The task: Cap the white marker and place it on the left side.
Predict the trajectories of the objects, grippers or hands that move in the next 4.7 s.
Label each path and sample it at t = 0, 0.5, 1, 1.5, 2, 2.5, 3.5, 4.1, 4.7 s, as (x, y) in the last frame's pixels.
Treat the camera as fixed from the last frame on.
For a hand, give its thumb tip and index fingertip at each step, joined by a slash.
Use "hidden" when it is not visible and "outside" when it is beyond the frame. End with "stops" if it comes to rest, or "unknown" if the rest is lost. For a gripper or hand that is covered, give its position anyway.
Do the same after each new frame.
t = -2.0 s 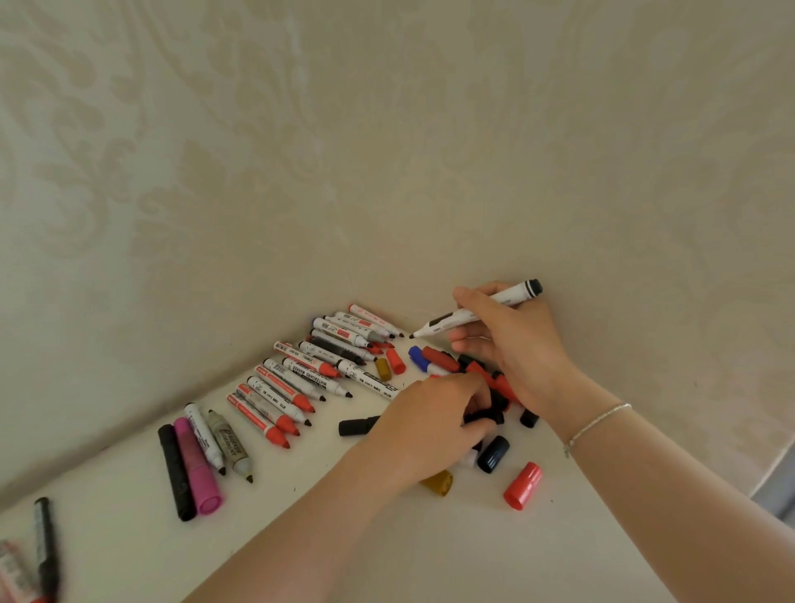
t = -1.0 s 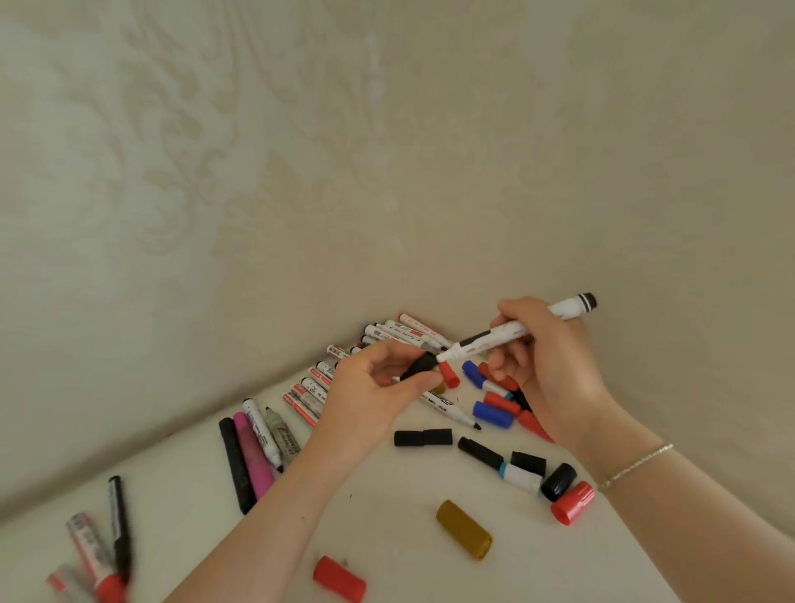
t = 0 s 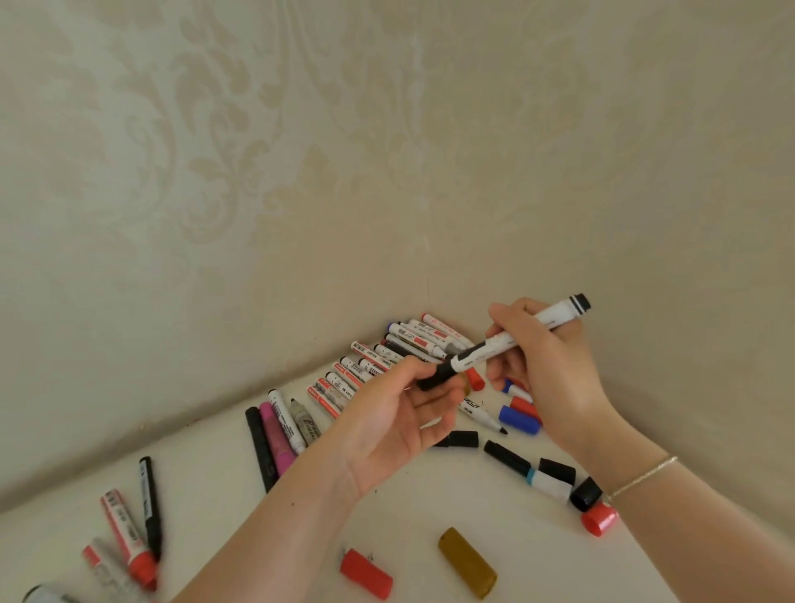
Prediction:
white marker with black grip: (517, 336) (452, 321) (430, 311) (449, 312) (300, 356) (168, 458) hidden (190, 449) (190, 449)
black marker cap: (436, 375) (410, 379) (382, 383) (354, 403) (326, 423) (201, 500) hidden (219, 483) (219, 483)
white marker with black print: (287, 421) (287, 421) (287, 421) (287, 421) (287, 421) (287, 421) (312, 363) (342, 338) (322, 336)
short black marker cap: (434, 439) (434, 439) (434, 439) (434, 439) (434, 439) (434, 439) (434, 439) (402, 382) (386, 375)
left hand: (444, 368)/(461, 369) (423, 345)/(440, 366) (416, 360)/(444, 363) (449, 371)/(474, 378) (372, 374)/(344, 311) (260, 460)/(254, 453) (317, 333)/(304, 361) (323, 330)/(329, 324) (302, 324)/(307, 319)
right hand: (493, 307)/(491, 336) (432, 310)/(452, 340) (425, 299)/(437, 321) (449, 292)/(457, 313) (364, 332)/(380, 336) (367, 400)/(339, 411) (470, 410)/(452, 411) (398, 392)/(401, 377) (382, 380)/(379, 364)

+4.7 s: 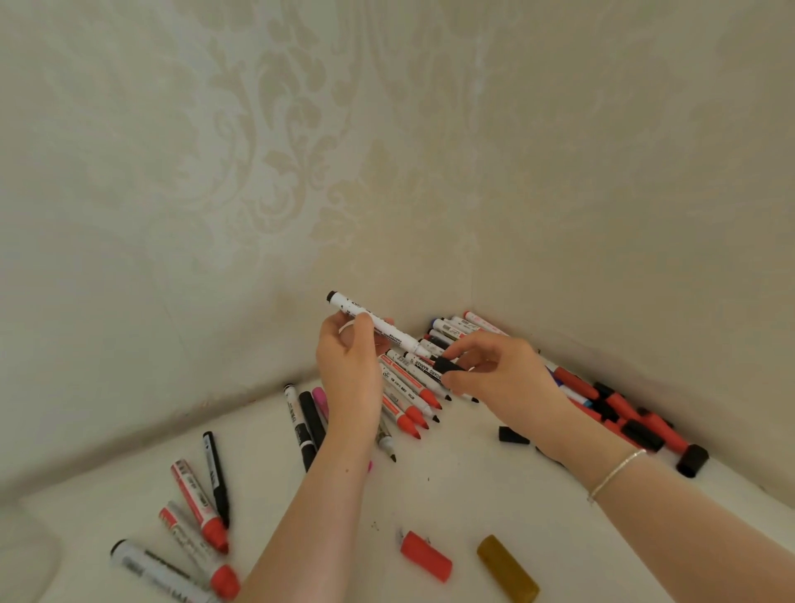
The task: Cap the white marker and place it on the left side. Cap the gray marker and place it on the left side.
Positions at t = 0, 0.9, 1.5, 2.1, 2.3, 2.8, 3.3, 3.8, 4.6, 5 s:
white marker with black print: (379, 326) (358, 325) (375, 325) (359, 328) (347, 336) (287, 424) (312, 417) (306, 412) (294, 403) (294, 403)
short black marker cap: (447, 366) (442, 336) (441, 332) (402, 363) (389, 373) (297, 457) (321, 448) (308, 450) stops
gray double-ended marker: (385, 440) (385, 440) (385, 440) (385, 440) (385, 440) (385, 440) (365, 408) (365, 361) (384, 333) (343, 321)
small gold cap: (506, 381) (506, 381) (506, 381) (506, 381) (506, 381) (506, 381) (506, 381) (506, 381) (453, 348) (420, 328)
left hand: (362, 314)/(365, 309) (350, 320)/(349, 317) (377, 315)/(366, 308) (366, 319)/(347, 297) (352, 321)/(324, 303) (284, 391)/(272, 399) (315, 395)/(308, 410) (343, 350)/(340, 391) (402, 326)/(412, 328) (352, 310)/(353, 314)
right hand: (440, 371)/(440, 355) (446, 334)/(451, 328) (433, 336)/(434, 321) (411, 338)/(411, 331) (382, 368)/(386, 362) (408, 398)/(387, 394) (379, 412)/(386, 408) (376, 377)/(390, 391) (494, 353)/(497, 353) (424, 338)/(414, 325)

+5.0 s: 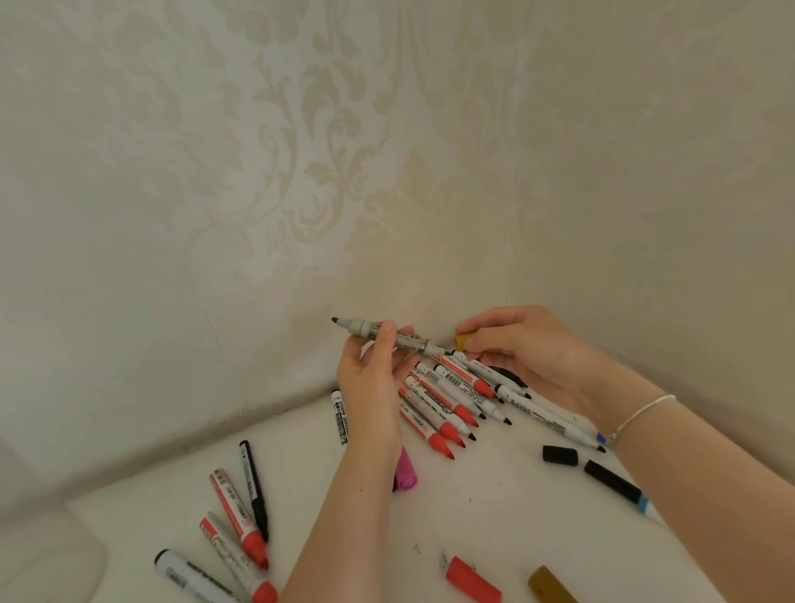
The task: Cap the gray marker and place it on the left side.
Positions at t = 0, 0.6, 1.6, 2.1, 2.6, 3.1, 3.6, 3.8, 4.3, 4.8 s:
gray double-ended marker: (390, 336) (383, 331) (398, 332) (417, 331) (423, 340) (430, 342) (387, 354) (378, 358) (389, 330) (386, 325)
small gold cap: (463, 342) (446, 341) (457, 346) (459, 275) (439, 307) (467, 291) (456, 345) (444, 366) (443, 343) (432, 321)
left hand: (391, 322)/(391, 325) (390, 318)/(392, 320) (414, 325)/(415, 323) (427, 340)/(444, 327) (441, 340)/(454, 347) (449, 333)/(455, 340) (378, 329)/(386, 326) (372, 338)/(366, 335) (393, 316)/(411, 321) (392, 318)/(409, 319)
right hand: (466, 352)/(455, 338) (447, 356)/(443, 334) (451, 345)/(440, 345) (458, 283)/(460, 262) (445, 306)/(434, 290) (467, 295)/(466, 278) (459, 356)/(455, 339) (443, 385)/(447, 364) (439, 352)/(432, 331) (423, 325)/(411, 315)

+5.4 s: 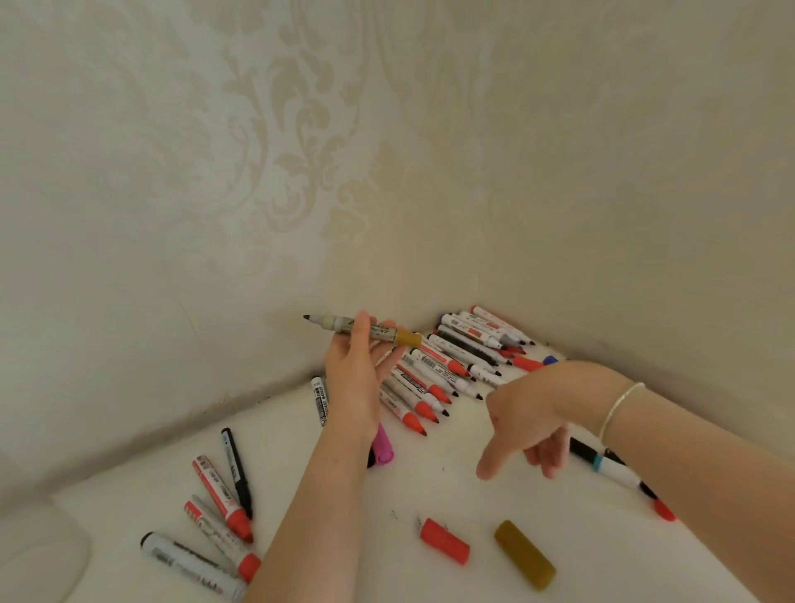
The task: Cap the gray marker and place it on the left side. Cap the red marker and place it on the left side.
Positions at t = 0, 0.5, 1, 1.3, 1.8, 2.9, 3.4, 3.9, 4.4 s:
gray double-ended marker: (364, 329) (408, 338) (410, 359) (401, 358) (410, 359) (432, 359) (310, 411) (313, 428) (312, 432)
small gold cap: (409, 339) hidden hidden hidden hidden hidden (322, 452) (323, 462) (323, 466)
large gold cap: (524, 555) (483, 401) (479, 328) (470, 318) (478, 317) (440, 334) (300, 353) (305, 385) hidden
red and white marker: (401, 410) (401, 410) (401, 410) (401, 410) (401, 410) (401, 410) (401, 410) (401, 410) (380, 394)
left hand: (367, 313)/(379, 319) (421, 335)/(427, 345) (425, 347)/(430, 360) (420, 343)/(423, 354) (431, 351)/(430, 347) (454, 345)/(440, 363) (327, 363)/(326, 398) (324, 389)/(309, 422) (316, 373)/(292, 401)
right hand: (483, 479)/(507, 444) (467, 380)/(469, 363) (456, 297)/(470, 287) (449, 302)/(446, 309) (471, 320)/(441, 312) (436, 285)/(453, 326) (370, 328)/(392, 329) (400, 392)/(393, 394) (406, 394)/(400, 396)

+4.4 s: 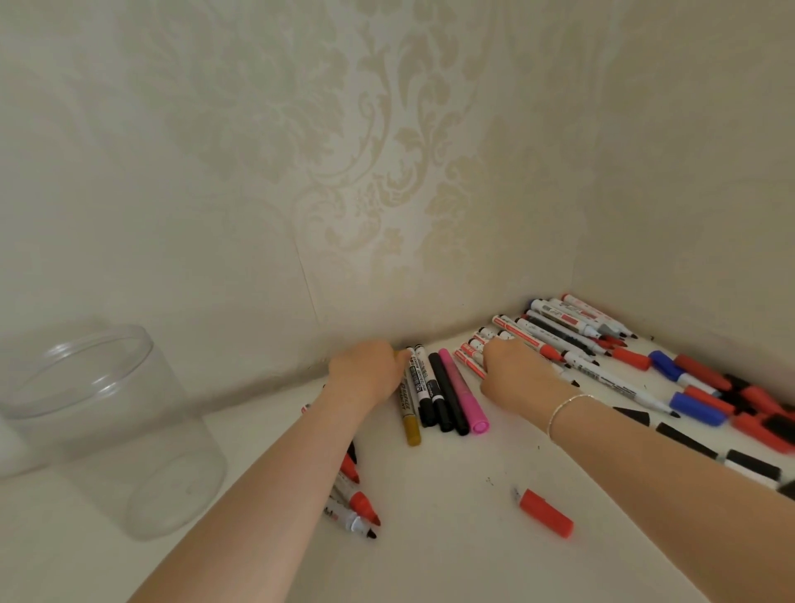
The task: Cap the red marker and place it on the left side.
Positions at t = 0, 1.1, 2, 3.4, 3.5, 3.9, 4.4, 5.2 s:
red and white marker: (477, 368) (610, 263) (552, 284) hidden hidden hidden (489, 381) (489, 381)
red marker cap: (545, 512) (499, 314) (513, 334) (496, 409) stops
red and white marker: (473, 353) (473, 353) (473, 353) (473, 353) (473, 353) (521, 381) (521, 299) (500, 293)
red marker cap: (630, 358) hidden hidden (624, 357) (625, 350) (599, 301) (603, 262) (590, 259)
left hand: (410, 343)/(385, 368) (504, 306)/(521, 310) (517, 286)/(527, 325) (491, 353)/(488, 352) (498, 359)/(503, 354) (517, 370)/(518, 363) (535, 305)/(531, 294) (520, 287)/(514, 284)
right hand: (498, 373)/(494, 373) (578, 270)/(582, 267) (520, 267)/(532, 291) (640, 355)/(627, 358) (640, 349)/(631, 350) (613, 291)/(595, 296) (612, 251)/(585, 258) (607, 244)/(582, 247)

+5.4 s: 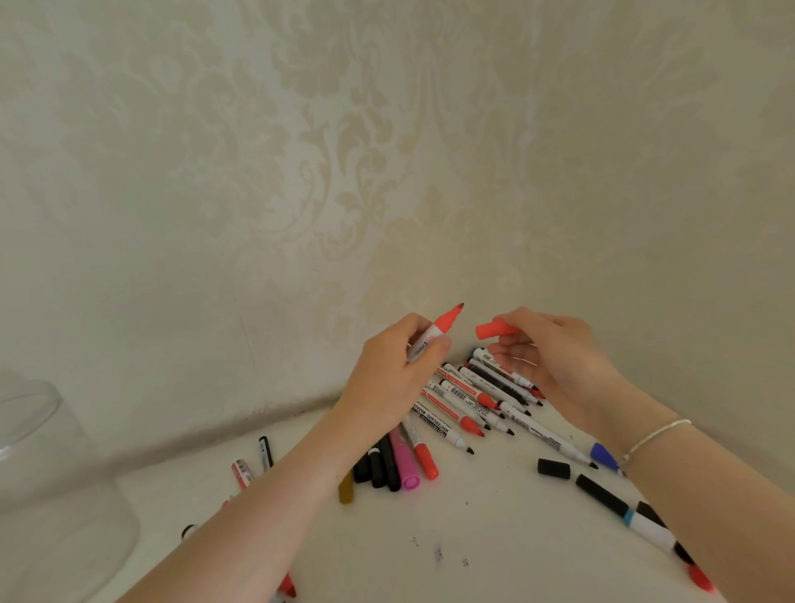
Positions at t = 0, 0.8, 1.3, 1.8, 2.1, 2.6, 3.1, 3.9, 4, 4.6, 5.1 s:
red and white marker: (425, 341) (414, 332) (426, 332) (424, 354) (419, 376) (392, 412) hidden hidden hidden hidden hidden
red marker cap: (496, 328) (487, 308) (481, 302) (452, 339) (442, 374) (395, 448) (421, 451) (422, 460) (422, 460) (422, 460) hidden
red and white marker: (453, 412) (453, 412) (453, 412) (453, 412) (453, 412) (453, 412) (453, 412) (470, 421) (473, 421) (515, 395) (535, 380)
red marker cap: hidden hidden hidden hidden hidden hidden hidden (624, 450) (626, 451) (620, 430) (605, 354)
left hand: (449, 335)/(446, 343) (419, 318)/(441, 338) (430, 328)/(447, 343) (444, 351)/(452, 347) (430, 379)/(438, 365) (377, 421)/(414, 427) (421, 420)/(439, 409) (449, 417)/(473, 417) (455, 417)/(475, 417) (520, 397)/(522, 384) (551, 378)/(556, 370)
right hand: (502, 319)/(483, 328) (473, 317)/(473, 287) (486, 303)/(479, 290) (450, 339)/(443, 330) (443, 368)/(438, 363) (509, 406)/(491, 404) (508, 417)/(490, 409) (655, 447)/(632, 442) (656, 460)/(632, 452) (635, 432)/(633, 432) (624, 343)/(589, 347)

